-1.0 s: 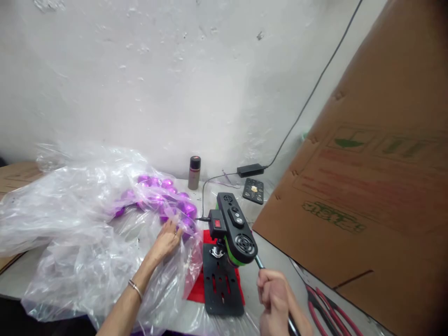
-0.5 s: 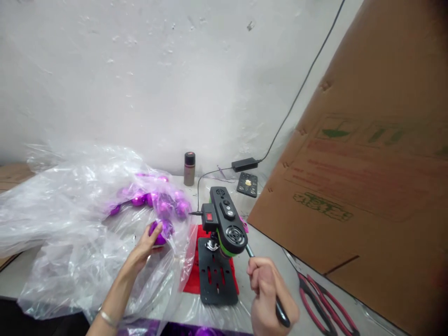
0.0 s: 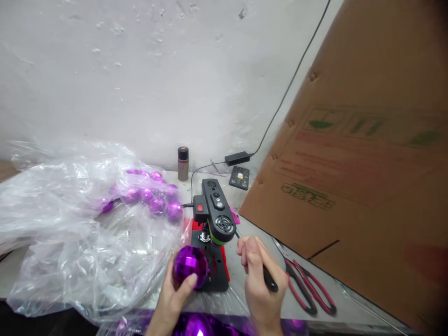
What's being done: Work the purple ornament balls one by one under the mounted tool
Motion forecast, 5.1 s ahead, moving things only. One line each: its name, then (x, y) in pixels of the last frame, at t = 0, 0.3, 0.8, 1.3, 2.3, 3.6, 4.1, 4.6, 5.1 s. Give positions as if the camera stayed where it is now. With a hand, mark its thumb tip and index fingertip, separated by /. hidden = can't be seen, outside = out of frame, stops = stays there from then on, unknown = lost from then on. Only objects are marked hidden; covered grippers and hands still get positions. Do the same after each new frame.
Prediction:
purple faceted ornament ball: (183, 246) (204, 258) (211, 256) (212, 256) (212, 255) (208, 258) outside hidden hidden
drill press lever with black grip: (258, 264) (259, 268) (259, 268) (253, 277) (254, 281) (259, 262) (253, 271) stops
right hand: (249, 239)/(240, 266) (248, 243)/(240, 268) (248, 245)/(240, 268) (249, 256)/(238, 279) (250, 264)/(237, 282) (252, 240)/(246, 273) (248, 253)/(238, 278) stops

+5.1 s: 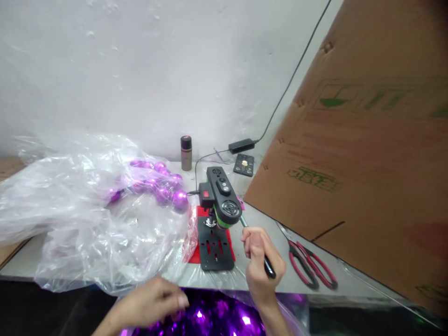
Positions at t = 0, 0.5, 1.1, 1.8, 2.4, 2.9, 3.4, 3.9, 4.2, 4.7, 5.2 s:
purple faceted ornament ball: (163, 194) (167, 190) (176, 213) (190, 249) (212, 242) (204, 237) (209, 240) (215, 242) stops
drill press lever with black grip: (258, 250) (260, 251) (260, 251) (265, 242) (266, 244) (265, 243) (267, 244) (268, 242) (267, 244) (261, 257) (262, 258)
left hand: (180, 288)/(175, 307) (171, 191)/(164, 187) unknown
right hand: (254, 235)/(245, 255) (255, 233)/(245, 253) (256, 233)/(245, 251) (256, 219)/(251, 245) (256, 223)/(253, 249) (257, 223)/(252, 247) (257, 221)/(252, 246) (260, 218)/(252, 245) (257, 223)/(250, 247) (256, 241)/(245, 259) (256, 244)/(244, 259)

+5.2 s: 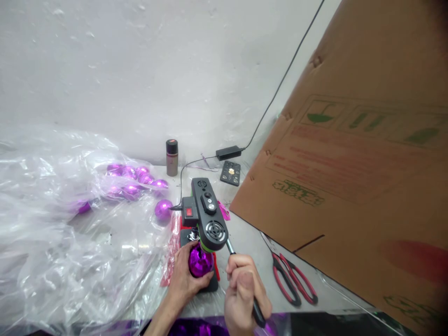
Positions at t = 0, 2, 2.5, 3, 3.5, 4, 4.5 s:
purple faceted ornament ball: (163, 211) (163, 211) (168, 206) (123, 237) (174, 269) (196, 258) (189, 260)
drill press lever with black grip: (247, 289) (247, 284) (246, 286) (247, 285) (251, 277) stops
left hand: (206, 271)/(196, 244) (124, 255)/(130, 247) (178, 212)/(173, 203) (132, 234)/(119, 220) (179, 264)/(167, 250) (199, 269)/(189, 240) (196, 265)/(182, 239)
right hand: (241, 271)/(228, 290) (240, 262)/(230, 287) (243, 264)/(229, 293) (245, 261)/(232, 291) (244, 251)/(236, 283) (242, 253)/(233, 283) (240, 253)/(234, 283)

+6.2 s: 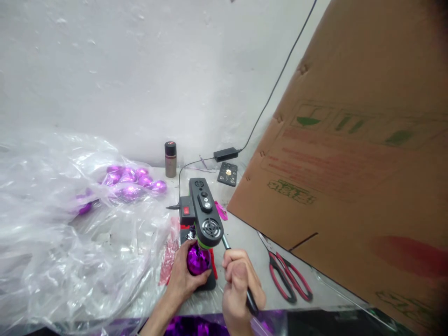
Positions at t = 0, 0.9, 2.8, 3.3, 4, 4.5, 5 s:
purple faceted ornament ball: (160, 187) (160, 187) (160, 187) (152, 207) (136, 252) (186, 257) (190, 256)
drill press lever with black grip: (241, 280) (239, 281) (238, 273) (240, 274) (242, 275) (243, 277) (248, 270)
left hand: (206, 270)/(195, 242) (205, 269)/(194, 242) (138, 211)/(137, 214) unknown

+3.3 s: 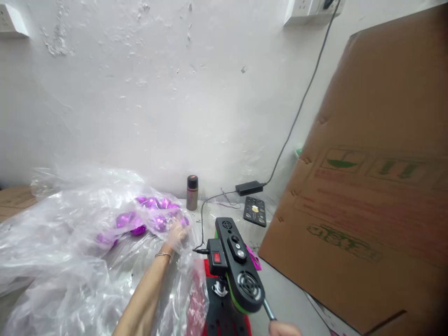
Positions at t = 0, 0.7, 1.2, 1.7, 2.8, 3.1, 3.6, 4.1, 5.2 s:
purple faceted ornament ball: (175, 246) (158, 304) (213, 321) (219, 319) (217, 320) (226, 324) (227, 326) (226, 323) (231, 331)

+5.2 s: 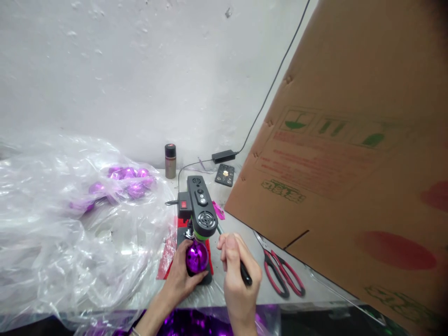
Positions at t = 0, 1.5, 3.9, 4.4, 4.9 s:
drill press lever with black grip: (237, 259) (230, 268) hidden hidden (234, 254)
left hand: (202, 269)/(190, 242) (202, 267)/(190, 240) (125, 189)/(120, 185) unknown
right hand: (229, 238)/(222, 264) (226, 254)/(216, 272) unknown

